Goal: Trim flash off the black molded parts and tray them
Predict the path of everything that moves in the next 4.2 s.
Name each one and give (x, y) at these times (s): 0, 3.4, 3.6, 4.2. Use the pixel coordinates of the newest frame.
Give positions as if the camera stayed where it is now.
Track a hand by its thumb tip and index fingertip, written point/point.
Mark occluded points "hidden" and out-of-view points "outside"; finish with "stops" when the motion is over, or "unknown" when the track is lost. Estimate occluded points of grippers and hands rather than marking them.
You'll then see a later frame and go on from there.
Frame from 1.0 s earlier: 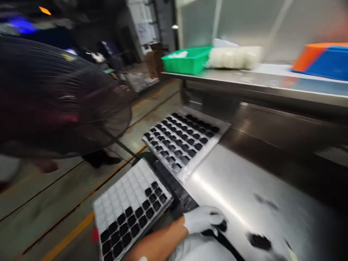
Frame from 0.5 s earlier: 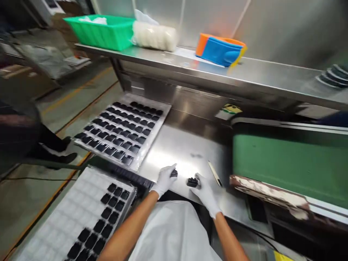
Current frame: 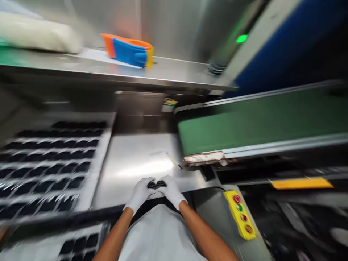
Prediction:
black molded part: hidden hidden (223, 205) (163, 178)

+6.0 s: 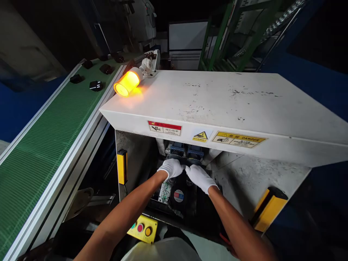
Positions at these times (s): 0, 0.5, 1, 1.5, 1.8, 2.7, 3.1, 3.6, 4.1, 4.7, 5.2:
right hand: (186, 166)/(188, 176) (189, 169)/(190, 177) (137, 243)/(130, 239) outside outside unknown

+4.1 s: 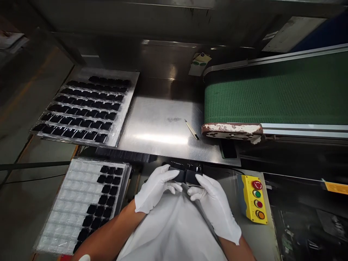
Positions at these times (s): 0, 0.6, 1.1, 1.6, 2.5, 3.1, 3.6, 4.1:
black molded part: (177, 173) (181, 170) (220, 161) outside (253, 236) (247, 219) (242, 215) (244, 217)
black molded part: (193, 175) (189, 148) (189, 147) stops
left hand: (181, 170)/(179, 174) (172, 161)/(179, 163) (218, 158)/(217, 142) outside (254, 236)/(262, 234) (253, 211)/(244, 202) (240, 202)/(243, 205) (241, 204)/(243, 207)
right hand: (195, 173)/(190, 177) (190, 151)/(190, 145) (238, 252)/(236, 254) outside outside outside outside outside

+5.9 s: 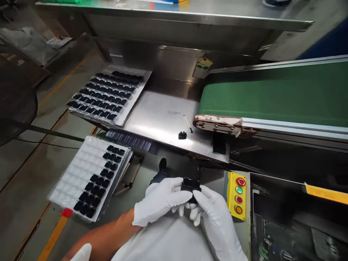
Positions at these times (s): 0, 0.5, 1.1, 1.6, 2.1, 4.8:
black molded part: (190, 188) (165, 153) (160, 143) (119, 158) (128, 147) (145, 67)
black molded part: (182, 136) (182, 136) (182, 136) (182, 136) (173, 145) hidden
left hand: (198, 196)/(193, 197) (165, 145)/(164, 159) (159, 144)/(163, 139) (122, 153)/(122, 155) (124, 146)/(131, 149) (147, 61)/(146, 64)
right hand: (192, 190)/(188, 198) (166, 151)/(166, 165) (164, 146)/(166, 144) unknown

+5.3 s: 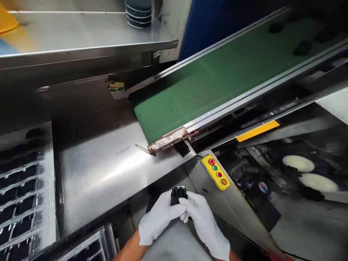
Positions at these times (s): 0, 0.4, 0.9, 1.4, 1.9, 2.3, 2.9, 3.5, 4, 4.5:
black molded part: (178, 196) (215, 223) (244, 239) (202, 211) (195, 211) (196, 212) (196, 212) (195, 211) (249, 238) outside
left hand: (189, 208)/(188, 212) (257, 250)/(243, 237) outside (219, 232)/(228, 224) (211, 230)/(218, 222) (213, 229)/(220, 223) (229, 236)/(221, 225) (215, 218)/(217, 223) outside outside

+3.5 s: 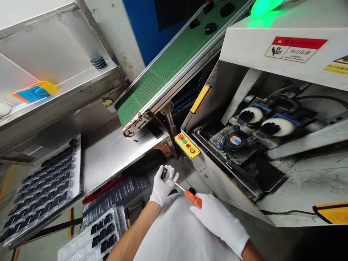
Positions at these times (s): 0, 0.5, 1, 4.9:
black molded part: (164, 173) (199, 180) (182, 184) hidden
orange air blow gun: (193, 199) (308, 246) (243, 212) hidden
left hand: (164, 166)/(166, 169) (192, 177)/(199, 178) (186, 184)/(190, 185) unknown
right hand: (197, 206)/(195, 210) (277, 221)/(278, 224) (213, 193)/(209, 190) (206, 23)/(217, 17)

